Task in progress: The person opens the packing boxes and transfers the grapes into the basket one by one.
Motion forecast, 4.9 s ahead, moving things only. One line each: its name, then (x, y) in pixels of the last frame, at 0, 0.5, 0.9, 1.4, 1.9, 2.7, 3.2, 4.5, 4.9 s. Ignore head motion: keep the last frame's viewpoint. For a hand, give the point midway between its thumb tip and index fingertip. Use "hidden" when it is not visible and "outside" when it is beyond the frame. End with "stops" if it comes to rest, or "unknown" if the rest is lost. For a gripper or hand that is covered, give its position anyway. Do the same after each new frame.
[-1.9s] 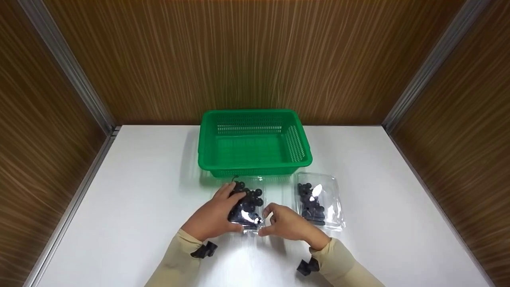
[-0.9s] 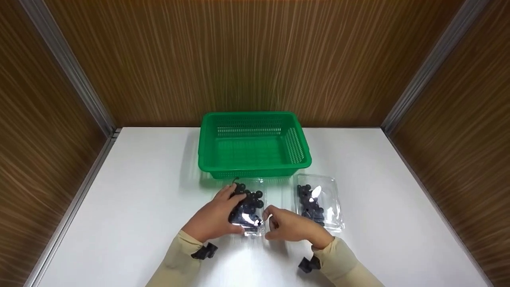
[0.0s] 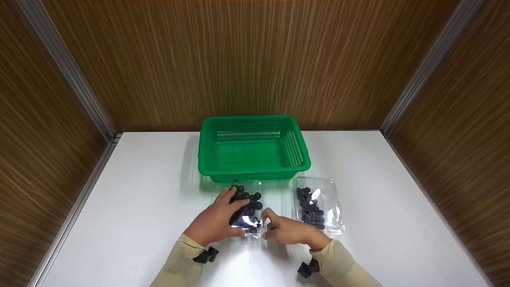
left hand: (252, 214) (253, 214) (254, 214) (259, 219) (261, 219) (260, 216) (266, 218) (260, 208) (256, 208)

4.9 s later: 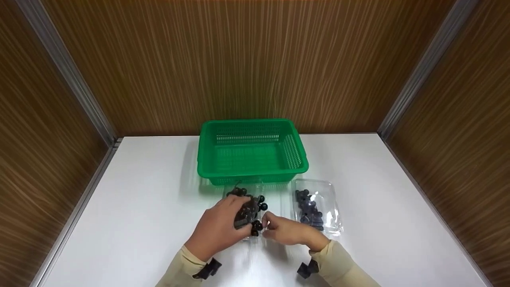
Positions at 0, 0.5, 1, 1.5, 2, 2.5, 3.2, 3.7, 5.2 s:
clear plastic clamshell box: (242, 211) (242, 211) (243, 212) (242, 214) (240, 213) (238, 214) (232, 215) (228, 214) (223, 217)
left hand: (255, 209) (250, 211) (247, 212) (244, 211) (239, 210) (232, 206) (208, 209) (194, 209) (175, 228)

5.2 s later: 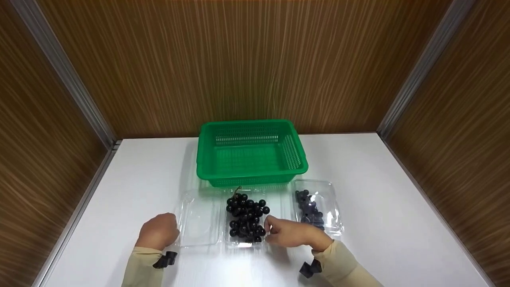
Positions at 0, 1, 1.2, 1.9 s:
left hand: (176, 230) (181, 230) (183, 225) (211, 203)
right hand: (271, 235) (270, 234) (272, 232) (269, 216)

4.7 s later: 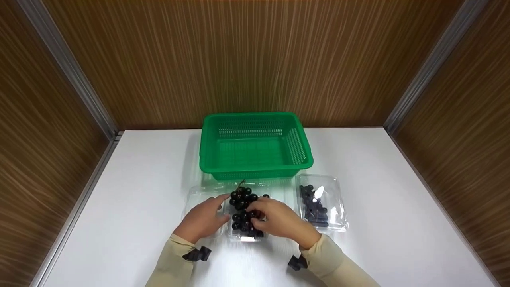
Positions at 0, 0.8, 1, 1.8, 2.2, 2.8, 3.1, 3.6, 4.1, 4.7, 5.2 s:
right hand: (254, 214) (256, 214) (256, 215) (257, 212) (257, 212) (258, 211) (258, 209) (259, 208) (260, 204) stops

